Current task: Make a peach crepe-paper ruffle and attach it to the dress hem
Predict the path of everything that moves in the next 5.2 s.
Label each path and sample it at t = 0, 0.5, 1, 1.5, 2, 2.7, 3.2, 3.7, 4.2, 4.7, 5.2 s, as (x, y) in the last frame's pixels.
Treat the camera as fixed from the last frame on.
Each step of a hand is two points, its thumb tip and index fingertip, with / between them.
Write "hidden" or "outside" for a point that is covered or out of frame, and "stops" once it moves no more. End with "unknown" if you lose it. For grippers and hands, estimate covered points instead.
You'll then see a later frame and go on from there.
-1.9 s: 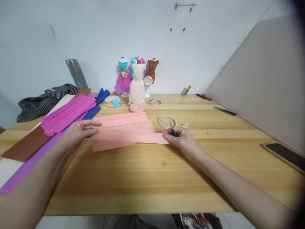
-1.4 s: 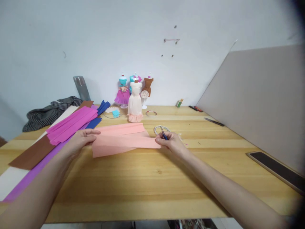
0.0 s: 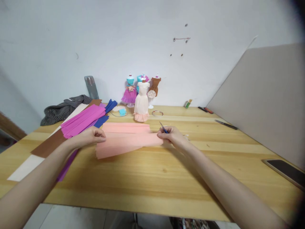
peach crepe paper sheet: (125, 139) (125, 139) (129, 145) stops
left hand: (107, 141)/(103, 143) (115, 124)/(115, 123) (151, 139)/(144, 140) (150, 135)/(146, 138) (151, 137)/(147, 140) stops
right hand: (157, 135)/(161, 137) (155, 137)/(159, 139) (162, 132)/(158, 133) (168, 130)/(164, 127) (167, 130)/(163, 126) (166, 131)/(163, 128) (168, 131)/(164, 128) (168, 132)/(164, 129) stops

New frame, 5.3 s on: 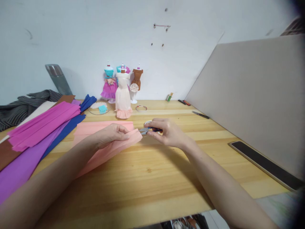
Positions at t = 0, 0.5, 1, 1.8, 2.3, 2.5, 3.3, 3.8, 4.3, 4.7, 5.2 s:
peach crepe paper sheet: (106, 149) (106, 151) (106, 152) (107, 153) (106, 154) (105, 155) (103, 159) (103, 160) stops
small dark blue thread snips: (150, 129) (149, 130) (148, 130) (147, 132) (144, 133) (146, 132) (145, 133) (143, 136) stops
left hand: (131, 138)/(129, 140) (133, 140)/(129, 142) (133, 142)/(129, 144) (131, 144)/(126, 146) (132, 144)/(129, 146) (130, 143)/(128, 145) (133, 142)/(130, 145) (136, 144)/(126, 146) (135, 145)/(127, 148) stops
right hand: (148, 132)/(144, 129) (147, 132)/(144, 129) (147, 134)/(143, 129) (146, 134)/(142, 131) (145, 135)/(140, 131) (146, 135)/(141, 130) (144, 135)/(140, 131) (143, 138)/(137, 135) stops

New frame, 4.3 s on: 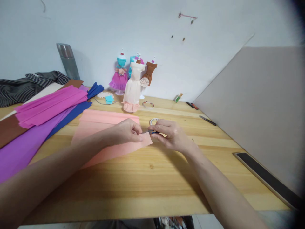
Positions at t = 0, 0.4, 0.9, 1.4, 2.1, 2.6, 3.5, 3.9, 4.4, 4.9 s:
peach crepe paper sheet: (109, 150) (109, 150) (109, 151) (109, 150) (109, 150) (106, 143) (102, 132) stops
right hand: (153, 134)/(146, 130) (152, 135)/(146, 131) (152, 136)/(146, 132) (152, 136)/(147, 132) (152, 135)/(145, 132) (150, 135)/(146, 133) (149, 137)/(144, 133) (150, 136)/(146, 133) (150, 138)/(142, 136) (149, 138)/(143, 137)

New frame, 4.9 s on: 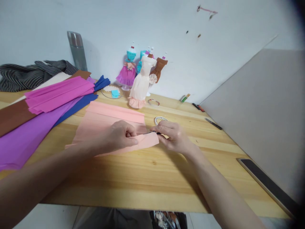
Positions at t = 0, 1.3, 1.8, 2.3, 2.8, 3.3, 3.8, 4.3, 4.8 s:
small dark blue thread snips: (155, 132) (149, 134) (151, 134) (149, 134) (151, 133) (148, 135) stops
left hand: (135, 141)/(127, 142) (139, 140)/(126, 141) (134, 144)/(122, 141) (131, 142)/(121, 143) (130, 141)/(120, 142) (131, 143)/(122, 146) (130, 145)/(125, 151) (130, 145)/(121, 146) (129, 144)/(121, 146)
right hand: (155, 134)/(149, 133) (154, 136)/(145, 135) (155, 135)/(147, 135) (152, 136)/(146, 136) (154, 135)/(147, 135) (150, 139)/(142, 136) stops

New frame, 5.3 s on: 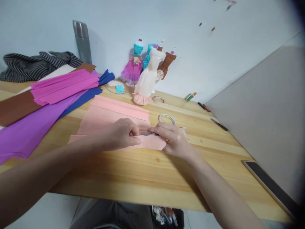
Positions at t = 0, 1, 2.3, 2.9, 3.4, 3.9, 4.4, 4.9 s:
peach crepe paper sheet: (113, 120) (111, 115) (112, 114) (113, 117) (112, 118) (112, 118) (110, 114) (109, 114)
small dark blue thread snips: (152, 133) (153, 131) (152, 130) (151, 132) (149, 133) (148, 134) (170, 122) (147, 130)
left hand: (135, 140)/(129, 144) (130, 138)/(122, 139) (130, 138)/(128, 144) (130, 139)/(124, 136) (128, 140)/(125, 139) (129, 139)/(124, 136) (124, 136)/(121, 135) (123, 141)/(119, 138)
right hand: (154, 136)/(147, 135) (151, 140)/(147, 132) (153, 137)/(146, 131) (154, 137)/(146, 133) (151, 139)/(146, 134) (151, 138)/(143, 133) (164, 126)/(159, 116) (135, 143)/(147, 141)

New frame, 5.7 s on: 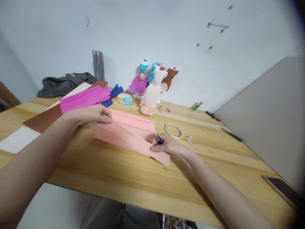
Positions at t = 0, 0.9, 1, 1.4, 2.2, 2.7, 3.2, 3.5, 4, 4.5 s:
small dark blue thread snips: (159, 139) (161, 140) (161, 141) (161, 141) (161, 140) (166, 134) (160, 144) (160, 144) stops
left hand: (111, 124)/(108, 124) (117, 114)/(115, 116) (117, 117)/(116, 119) (118, 116)/(116, 117) (117, 114)/(114, 116) (117, 113)/(113, 117) (118, 113)/(113, 117) (118, 113)/(112, 117) (118, 113)/(116, 116) (118, 116)/(114, 119)
right hand: (150, 151)/(156, 149) (150, 149)/(162, 151) (150, 149)/(162, 151) (150, 149)/(161, 152) (150, 150)/(158, 152) (153, 141)/(153, 140) (148, 145)/(157, 152) (148, 144)/(158, 153) (149, 144)/(153, 152) (149, 144)/(153, 152)

